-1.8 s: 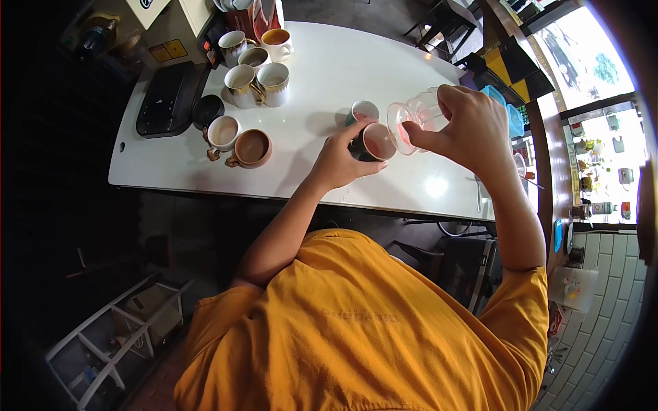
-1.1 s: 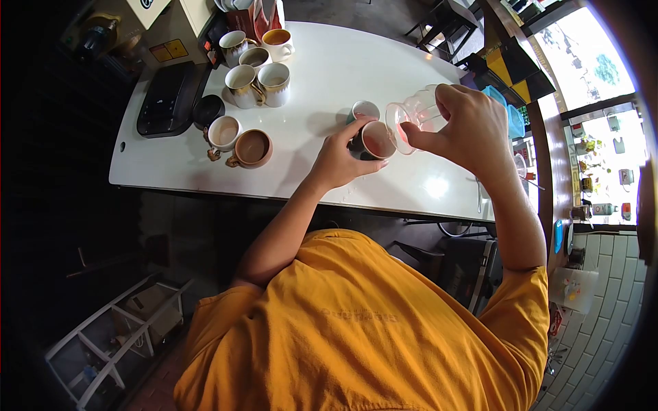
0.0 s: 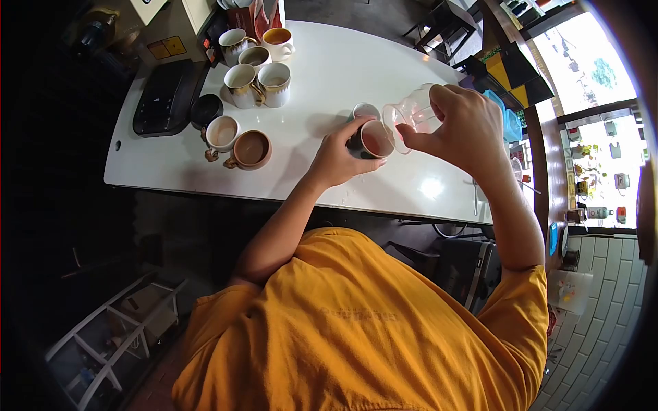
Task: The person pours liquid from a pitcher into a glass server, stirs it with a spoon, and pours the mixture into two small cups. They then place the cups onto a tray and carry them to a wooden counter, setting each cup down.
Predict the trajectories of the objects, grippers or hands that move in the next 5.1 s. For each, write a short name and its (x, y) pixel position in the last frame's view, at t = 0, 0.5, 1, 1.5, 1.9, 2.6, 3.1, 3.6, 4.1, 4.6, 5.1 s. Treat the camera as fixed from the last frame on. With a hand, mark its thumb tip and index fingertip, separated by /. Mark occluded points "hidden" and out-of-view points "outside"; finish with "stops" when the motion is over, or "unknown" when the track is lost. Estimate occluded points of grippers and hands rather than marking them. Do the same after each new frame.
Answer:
clear glass server: (413, 116) (419, 116) (419, 102) (395, 95) (387, 95) (396, 98) (430, 95) (408, 96) (398, 91) (396, 87) (404, 87)
small teal cup: (371, 141) (366, 137) (331, 147) (315, 150) (313, 151) (311, 152) (339, 140) (363, 141) (359, 137) (362, 135) (367, 135)
left hand: (380, 160)/(373, 118) (376, 159)/(367, 115) (344, 164)/(330, 122) (330, 163)/(310, 127) unknown
right hand: (406, 126)/(448, 119) (419, 111)/(456, 109) (421, 91)/(449, 92) (390, 94)/(419, 89) (382, 98)/(408, 89) (392, 94)/(416, 86) (436, 85)/(458, 74) (411, 109)/(436, 80) (405, 118)/(424, 85) (406, 120)/(428, 94) (416, 124)/(441, 101)

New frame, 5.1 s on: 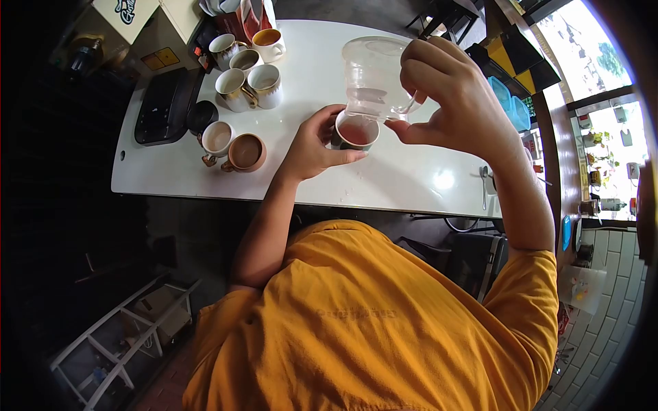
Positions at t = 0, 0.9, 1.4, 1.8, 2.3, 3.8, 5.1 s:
clear glass server: (376, 78) (404, 87) (422, 89) (445, 87) (466, 102) (451, 146) (456, 148)
small teal cup: (355, 132) (373, 132) (384, 133) (394, 134) (411, 142) (320, 123) (314, 105)
left hand: (361, 154)/(351, 107) (379, 156)/(373, 106) (389, 157)/(383, 110) (400, 160)/(393, 109) (417, 169)/(411, 118) (339, 128)/(314, 108) (332, 110)/(310, 91)
right hand: (396, 116)/(419, 89) (432, 133)/(451, 111) (448, 135)/(479, 121) (467, 135)/(504, 130) (484, 148)/(518, 145) (476, 147)/(468, 162) (476, 157)/(473, 164)

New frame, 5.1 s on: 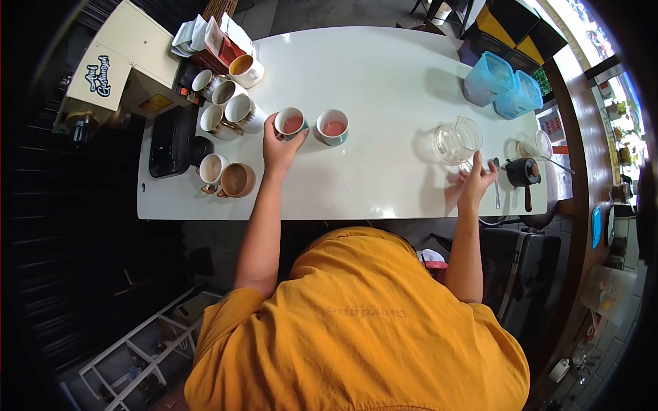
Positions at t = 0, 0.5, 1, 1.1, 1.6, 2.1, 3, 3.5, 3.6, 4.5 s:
small teal cup: (332, 127) (332, 127) (331, 120) (331, 115) (334, 100) stops
round dark serving tray: hidden hidden hidden hidden hidden hidden (294, 389) (294, 389) (295, 389) (257, 369)
left hand: (306, 128)/(284, 111) (303, 129)/(283, 109) (305, 130)/(281, 108) (304, 129)/(279, 107) (302, 118)/(276, 104) (303, 133)/(267, 118) (258, 364)/(269, 357) outside outside (280, 409)/(285, 408)
right hand: (477, 150)/(479, 158) (346, 151)/(360, 122) (327, 137)/(345, 108) (327, 131)/(346, 105) (328, 118)/(349, 97) (337, 136)/(347, 133) (239, 290)/(241, 290) (278, 371)/(268, 365) (286, 376)/(273, 365) (233, 341)/(231, 341)

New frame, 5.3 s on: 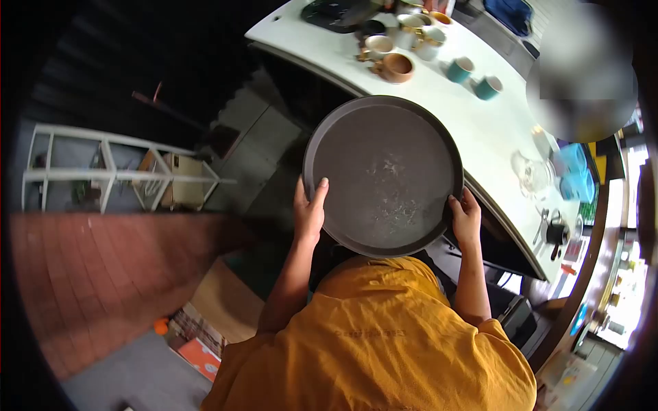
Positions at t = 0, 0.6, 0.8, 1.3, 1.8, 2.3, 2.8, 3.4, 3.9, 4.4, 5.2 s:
small teal cup: (460, 70) (460, 70) (460, 70) (460, 70) (460, 70) (460, 70) (460, 70) (460, 70) (464, 68) (478, 122) (464, 142)
small teal cup: (488, 88) (488, 88) (488, 88) (488, 88) (490, 88) (509, 101) (507, 132) stops
round dark serving tray: (382, 176) (454, 156) (458, 153) (460, 148) stops
left hand: (322, 175)/(318, 166) (407, 130)/(402, 133) (416, 123)/(404, 129) (418, 118)/(402, 124) (421, 116)/(407, 125) (423, 116)/(407, 124) (424, 114)/(409, 123) (415, 123)/(406, 128) (395, 117)/(390, 125) (423, 114)/(412, 123) (422, 117)/(408, 125)
right hand: (450, 196)/(450, 184) (496, 193)/(503, 187) (498, 192)/(506, 187) (507, 151)/(524, 151) (478, 87)/(500, 87) (498, 98)/(515, 100) (495, 130)/(514, 131) (467, 78)/(487, 70) (457, 66)/(477, 60) (471, 120)/(495, 109) (515, 156)/(520, 157)

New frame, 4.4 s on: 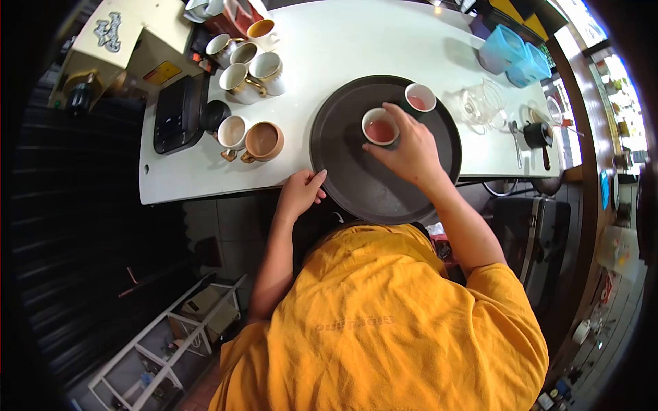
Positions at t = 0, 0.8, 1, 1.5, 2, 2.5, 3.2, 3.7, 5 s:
small teal cup: (380, 128) (383, 155) (383, 155) (377, 155) (370, 188) (269, 277) (175, 331) (114, 279) (96, 122)
small teal cup: (418, 101) (418, 101) (418, 101) (419, 102) (425, 120) (295, 223) (144, 297) (91, 240) (93, 128)
round dark serving tray: (385, 150) (385, 149) (386, 149) (383, 151) (377, 175) (292, 248) (185, 306) (125, 260) (113, 127)
left hand: (323, 167)/(321, 181) (326, 168)/(321, 186) (327, 171)/(325, 189) (338, 181)/(337, 179) (315, 218)/(314, 215) (234, 305)/(233, 295) (172, 345)/(176, 345) (113, 294)/(116, 292) (94, 108)/(99, 104)
right hand: (372, 143)/(388, 103) (446, 123)/(452, 117) (445, 104)/(449, 98) (425, 93)/(427, 87) (435, 105)/(434, 96) (324, 178)/(318, 170) (153, 268)/(157, 267) (101, 220)/(108, 216) (109, 133)/(120, 127)

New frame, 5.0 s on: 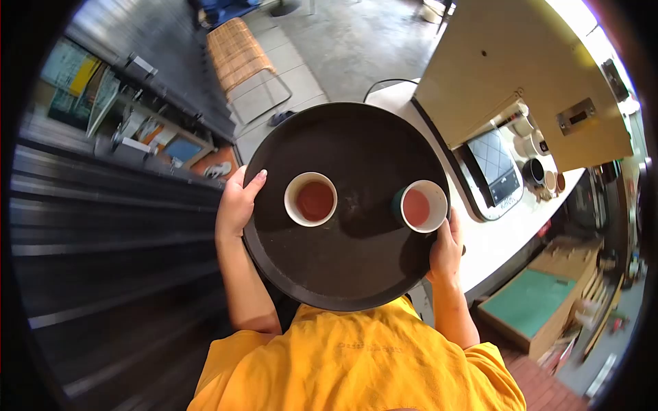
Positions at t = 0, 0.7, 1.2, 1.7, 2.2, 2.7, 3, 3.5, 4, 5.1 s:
small teal cup: (311, 199) (295, 103) (282, 35) (296, 9) outside outside outside outside outside outside
small teal cup: (421, 207) (391, 131) (341, 45) (346, 12) outside outside outside outside outside outside
round dark serving tray: (347, 206) (326, 126) (290, 42) (301, 14) outside outside outside outside outside outside
left hand: (265, 169)/(268, 162) (267, 85)/(272, 84) (255, 22)/(264, 24) (272, 3)/(279, 9) outside outside outside outside outside outside
right hand: (440, 210)/(435, 197) (420, 140)/(418, 130) (361, 50)/(364, 51) (364, 12)/(367, 16) outside outside outside outside outside outside

